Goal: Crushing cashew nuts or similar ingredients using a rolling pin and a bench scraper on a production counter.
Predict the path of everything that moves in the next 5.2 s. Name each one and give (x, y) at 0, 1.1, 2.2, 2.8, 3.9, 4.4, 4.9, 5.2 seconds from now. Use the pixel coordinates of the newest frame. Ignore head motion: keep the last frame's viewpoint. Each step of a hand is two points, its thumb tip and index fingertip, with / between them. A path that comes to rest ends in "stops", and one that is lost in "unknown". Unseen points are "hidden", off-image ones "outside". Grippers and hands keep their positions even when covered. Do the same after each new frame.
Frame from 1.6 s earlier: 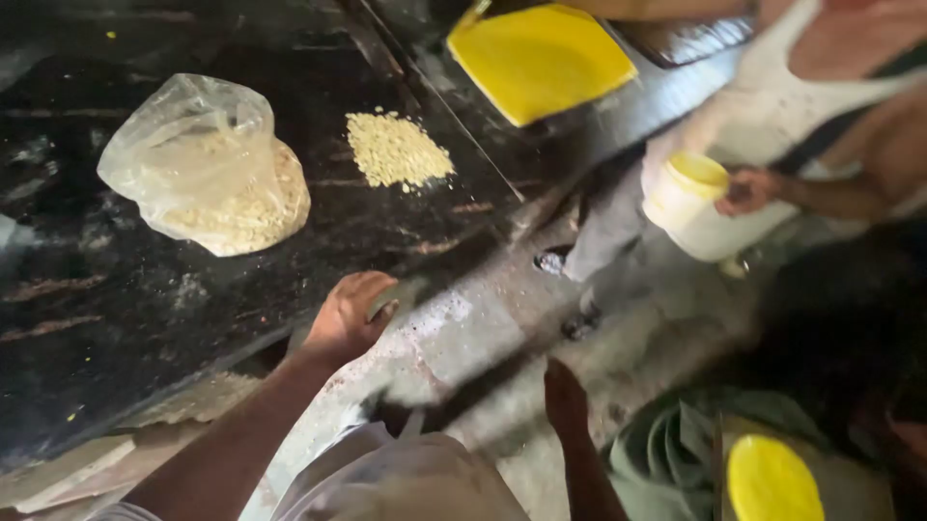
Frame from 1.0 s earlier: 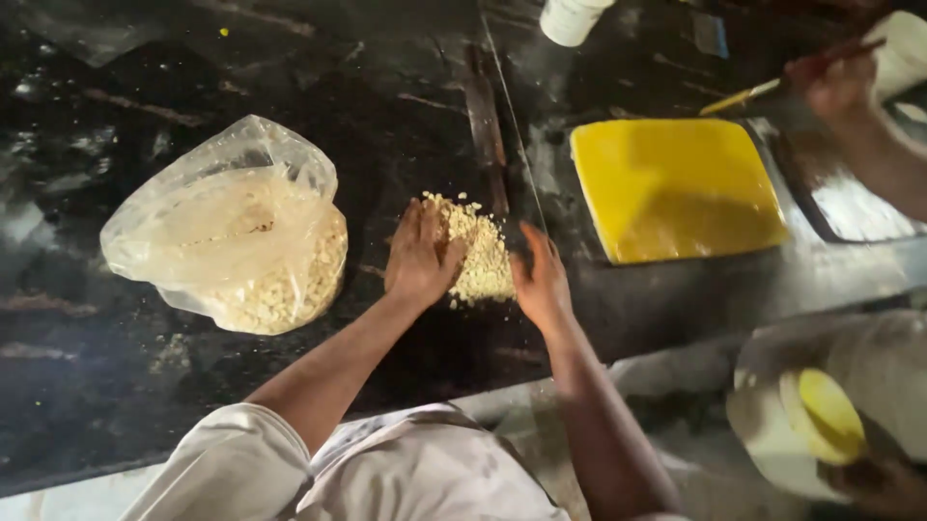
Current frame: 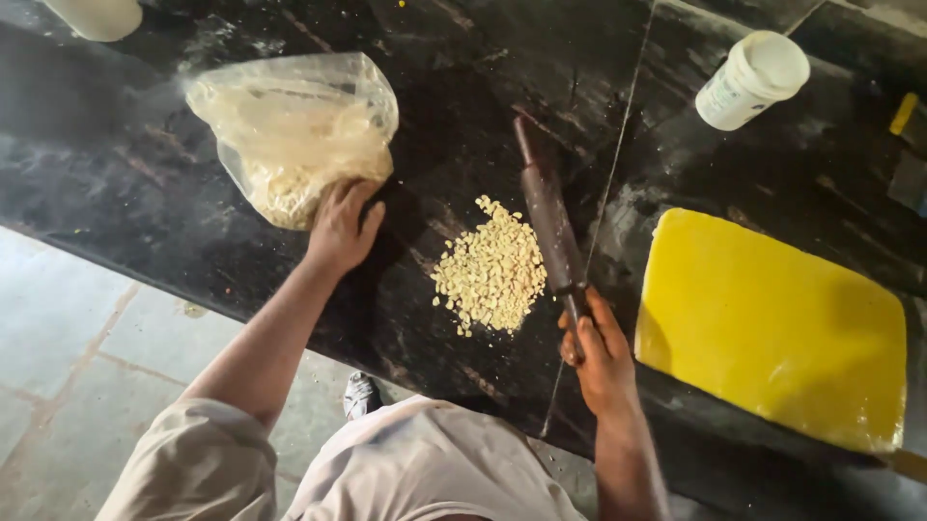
dark wooden rolling pin: (552, 229) (492, 218) (502, 168) (511, 170) (473, 254) (495, 187) (486, 228) (481, 235)
clear plastic bag of cashews: (298, 136) (281, 100) stops
left hand: (379, 206)/(371, 182) (443, 162)/(441, 141) (461, 117)/(432, 139) (469, 117)/(458, 115) (417, 229)/(400, 241) (462, 121)/(456, 112) (438, 204)/(424, 206) (427, 207)/(413, 214)
right hand: (585, 322)/(585, 290) (573, 201)/(582, 213) (581, 160)/(586, 180) (578, 147)/(588, 166) (547, 255)/(557, 273) (572, 163)/(580, 176) (561, 223)/(567, 232) (555, 232)/(563, 247)

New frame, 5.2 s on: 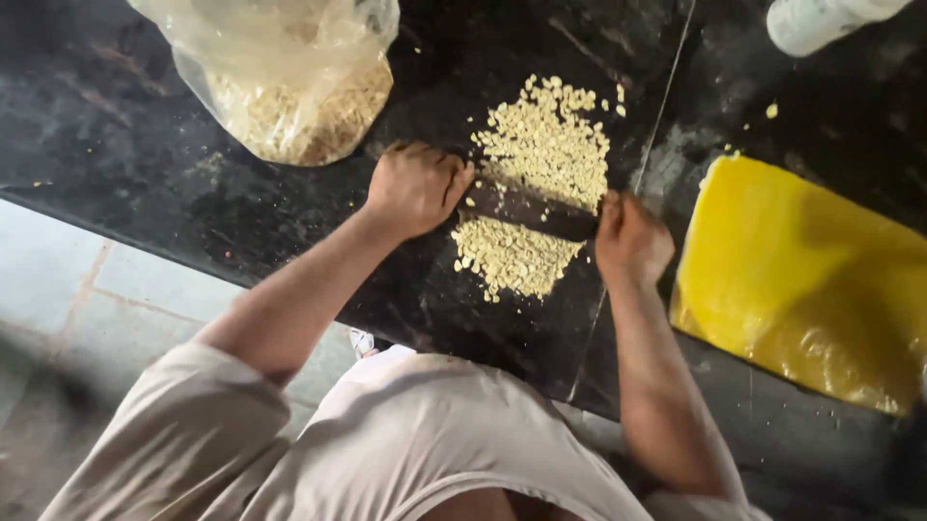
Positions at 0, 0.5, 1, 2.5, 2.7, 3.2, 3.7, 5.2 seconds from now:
dark wooden rolling pin: (530, 210) (517, 241) (530, 148) (521, 207) (521, 182) (516, 228) (507, 268) (506, 243)
left hand: (467, 173)/(448, 178) (455, 202)/(428, 215) (492, 57)/(477, 51) (471, 138)/(458, 129) (478, 102)/(464, 96) (459, 198)/(446, 188) (445, 234)/(428, 236) (443, 206)/(428, 206)
right hand: (612, 198)/(618, 214) (587, 227)/(600, 245) (615, 105)/(624, 123) (591, 183)/(602, 201) (594, 146)/(605, 166) (589, 225)/(593, 233) (572, 265)/(580, 276) (589, 239)/(589, 246)

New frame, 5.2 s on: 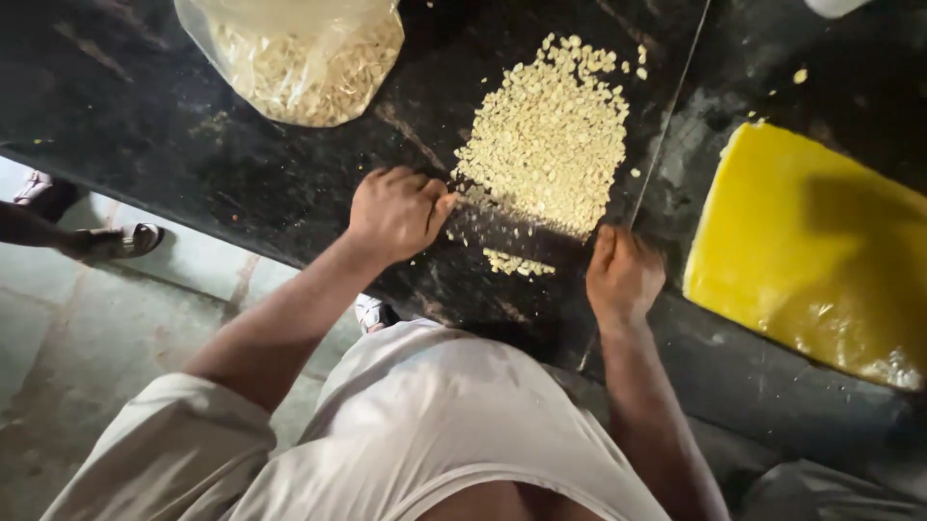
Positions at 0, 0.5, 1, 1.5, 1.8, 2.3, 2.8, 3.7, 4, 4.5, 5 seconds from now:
dark wooden rolling pin: (519, 236) (504, 244) (529, 125) (512, 224) (514, 220) (643, 165) (641, 171) (692, 173) (680, 175) (678, 172) (670, 165)
pile of cashew pieces: (547, 148) (547, 148) (547, 148) (547, 148) (547, 148) (545, 184) (553, 173) (557, 188) (558, 183) (556, 183) (548, 147)
left hand: (452, 197)/(436, 196) (441, 190)/(424, 193) (485, 37)/(464, 23) (446, 187)/(433, 179) (452, 209)/(427, 165) (519, 252)/(473, 174) (592, 35)/outside (610, 233)/(630, 205) (555, 338)/(583, 267) (606, 263)/(631, 203) (610, 256)/(630, 202)
right hand: (608, 232)/(607, 239) (582, 237)/(590, 247) (626, 67)/(632, 90) (588, 215)/(583, 225) (574, 223)/(593, 235) (686, 230)/(633, 255) (692, 225)/(639, 243) (707, 229)/(682, 223) (639, 237)/(704, 224) (627, 243)/(700, 226) (692, 230)/(660, 220)

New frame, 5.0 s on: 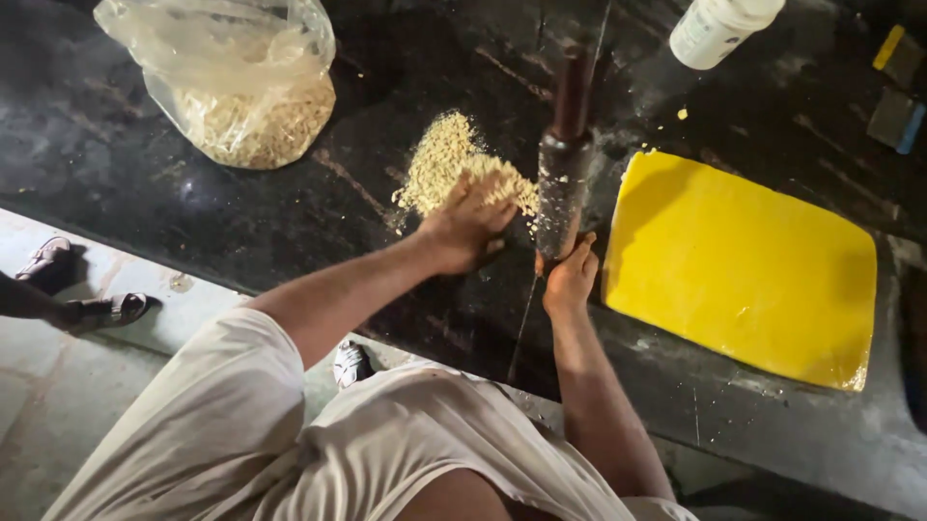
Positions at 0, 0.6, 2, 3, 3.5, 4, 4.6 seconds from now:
dark wooden rolling pin: (562, 188) (624, 189) (621, 222) (581, 216) (480, 197) (470, 148) (483, 124)
pile of cashew pieces: (455, 174) (459, 168) (480, 202) (453, 204) (458, 182) stops
left hand: (506, 247)/(518, 204) (541, 248)/(561, 205) (517, 134)/(523, 120) (478, 204)/(487, 186) (325, 84)/(348, 75) (408, 95)/(398, 91) (439, 41)/(427, 47)
right hand: (589, 238)/(567, 238) (621, 233)/(580, 223) (572, 270)/(619, 252) (548, 265)/(599, 244) (555, 206)/(553, 255) (525, 118)/(545, 138) (548, 75)/(565, 99)

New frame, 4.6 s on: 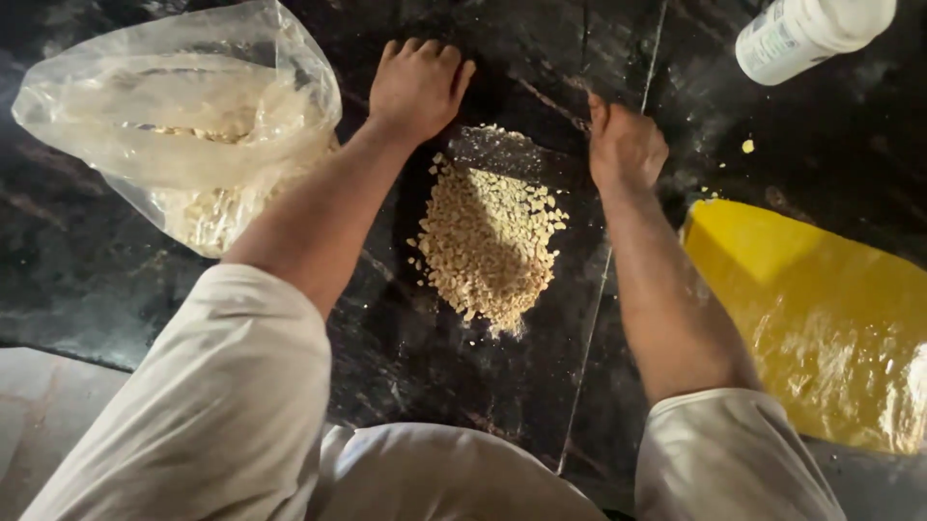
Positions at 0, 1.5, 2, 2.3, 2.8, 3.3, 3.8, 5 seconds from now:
dark wooden rolling pin: (514, 156) (520, 176) (507, 201) (500, 219) (494, 244) (503, 180) (482, 258) (461, 116)
left hand: (465, 62)/(446, 64) (470, 92)/(455, 88) (447, 154)/(428, 158) (436, 180)/(421, 183) (423, 203)/(402, 210) (450, 92)/(437, 79) (414, 223)/(404, 209) (385, 12)/(374, 6)
right hand: (592, 99)/(608, 122) (604, 128)/(611, 152) (589, 181)/(592, 204) (578, 206)/(583, 213) (564, 228)/(574, 245) (578, 131)/(589, 153) (561, 250)/(563, 255) (527, 53)/(539, 62)

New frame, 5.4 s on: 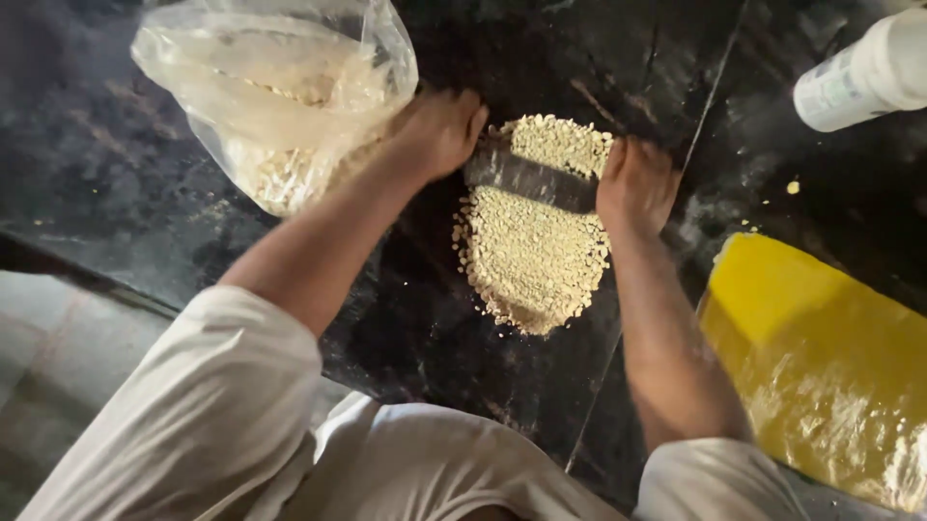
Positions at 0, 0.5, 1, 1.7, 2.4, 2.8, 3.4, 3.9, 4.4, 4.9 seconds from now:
dark wooden rolling pin: (533, 178) (534, 242) (567, 259) (587, 180) (553, 246) (600, 231) (672, 261) (717, 290) (716, 286) (696, 278)
pile of cashew pieces: (536, 229) (536, 229) (536, 229) (536, 229) (536, 229) (519, 217) (545, 220) (544, 244) (554, 246) (534, 239)
left hand: (481, 107)/(462, 106) (472, 207)/(451, 209) (533, 215)/(487, 227) (562, 106)/(546, 86) (502, 194)/(497, 156) (475, 218)/(446, 160) (601, 97)/(605, 71) (626, 256)/(641, 255) (686, 232)/(705, 201) (579, 257)/(602, 227)
right hand: (614, 141)/(623, 147) (612, 231)/(617, 242) (640, 257)/(642, 271) (670, 144)/(673, 164) (635, 255)/(633, 273) (647, 283)/(616, 302) (668, 308)/(676, 293) (680, 322)/(662, 322) (658, 318)/(659, 312) (663, 310)/(647, 312)

